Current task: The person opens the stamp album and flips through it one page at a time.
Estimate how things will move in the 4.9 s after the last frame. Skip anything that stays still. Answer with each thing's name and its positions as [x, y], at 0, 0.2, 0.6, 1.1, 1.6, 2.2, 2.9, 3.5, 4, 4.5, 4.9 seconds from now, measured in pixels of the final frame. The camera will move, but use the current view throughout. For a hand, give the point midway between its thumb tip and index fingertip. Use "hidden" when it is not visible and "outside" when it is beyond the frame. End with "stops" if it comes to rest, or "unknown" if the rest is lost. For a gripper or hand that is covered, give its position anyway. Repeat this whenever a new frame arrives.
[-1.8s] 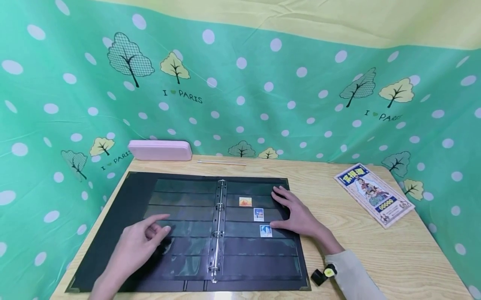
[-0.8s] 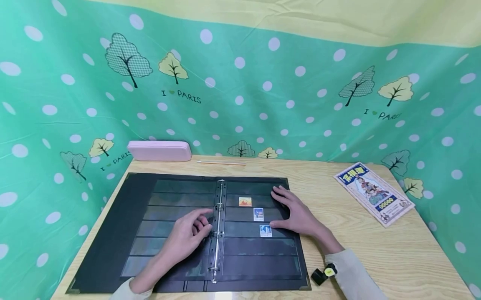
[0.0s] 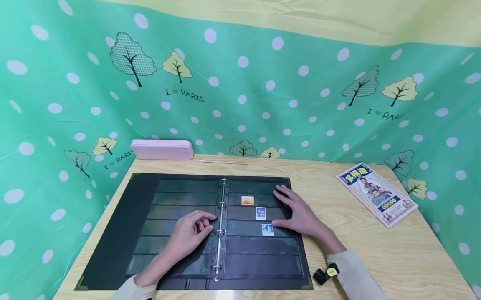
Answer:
left hand: [210, 225] [211, 226] [211, 226] [208, 222] [205, 216] stops
right hand: [270, 208] [271, 205] [275, 199] [276, 199] [275, 199] [275, 198] [275, 199] [275, 198] [282, 191] [290, 183] [285, 190]

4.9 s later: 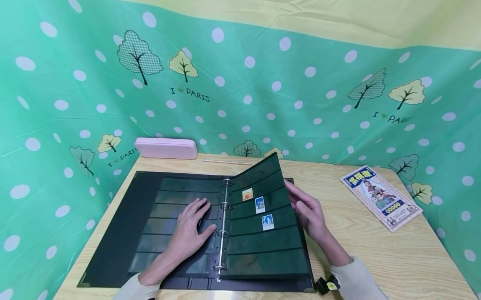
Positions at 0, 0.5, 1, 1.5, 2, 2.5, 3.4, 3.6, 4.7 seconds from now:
black album page with three stamps: [262, 222] [259, 223] [256, 226] [257, 225] [255, 223] [247, 221] [208, 213] [203, 213] [191, 212]
left hand: [209, 216] [209, 216] [219, 215] [260, 237] [255, 232] [242, 221] [189, 198] [184, 200] [165, 200]
right hand: [290, 191] [272, 199] [267, 201] [262, 204] [263, 202] [266, 201] [272, 205] [273, 205] [271, 209]

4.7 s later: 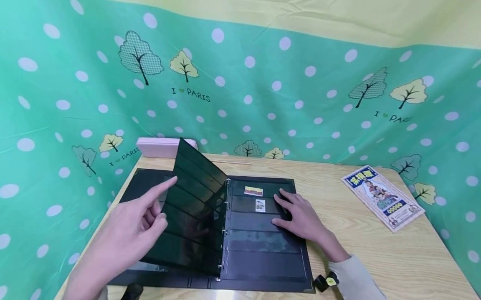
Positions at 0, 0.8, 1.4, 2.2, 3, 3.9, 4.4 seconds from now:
black album page with three stamps: [192, 212] [177, 221] [182, 223] stops
left hand: [165, 199] [135, 215] [143, 220] [181, 201] [216, 204] stops
right hand: [272, 209] [272, 209] [272, 209] [272, 210] [272, 209] [273, 204] [277, 200]

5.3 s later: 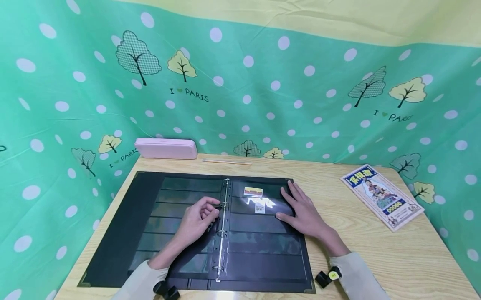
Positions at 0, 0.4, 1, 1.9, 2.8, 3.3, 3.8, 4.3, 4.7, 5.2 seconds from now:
black album page with yellow and white stamps: [264, 227] [263, 226] [263, 226] [264, 225] [262, 222] [253, 225] [247, 226] [244, 222] [233, 221] [202, 211]
left hand: [216, 209] [216, 209] [216, 209] [216, 209] [216, 209] [216, 208] [238, 215] [239, 226] [220, 218] [188, 197]
right hand: [277, 202] [276, 203] [276, 202] [290, 186] [283, 195] [268, 206] [256, 217] [249, 219] [260, 212] [270, 212]

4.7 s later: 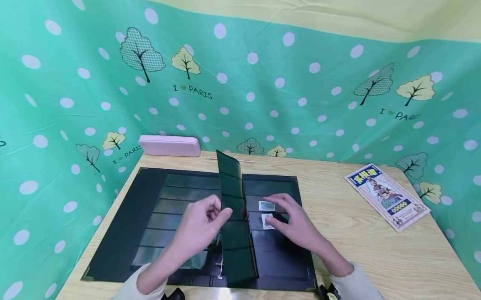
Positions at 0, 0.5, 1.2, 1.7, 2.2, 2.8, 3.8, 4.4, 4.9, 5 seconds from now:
black album page with yellow and white stamps: [236, 219] [205, 209] [199, 209] [186, 211] [176, 216] [183, 221] stops
left hand: [223, 215] [191, 195] [183, 190] [165, 189] [144, 205] [147, 214] [149, 213] [181, 216] [215, 229] [218, 229]
right hand: [262, 210] [273, 211] stops

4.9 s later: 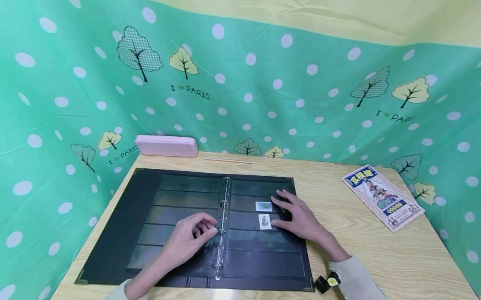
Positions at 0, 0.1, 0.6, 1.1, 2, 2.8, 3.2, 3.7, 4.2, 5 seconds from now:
black album page with blue and white stamps: [263, 227] [263, 227] [263, 227] [263, 227] [263, 227] [263, 227] [263, 226] [264, 223] [262, 218] [251, 218]
left hand: [213, 230] [215, 230] [219, 229] [219, 229] [219, 229] [219, 230] [219, 229] [218, 230] [218, 229] [225, 227]

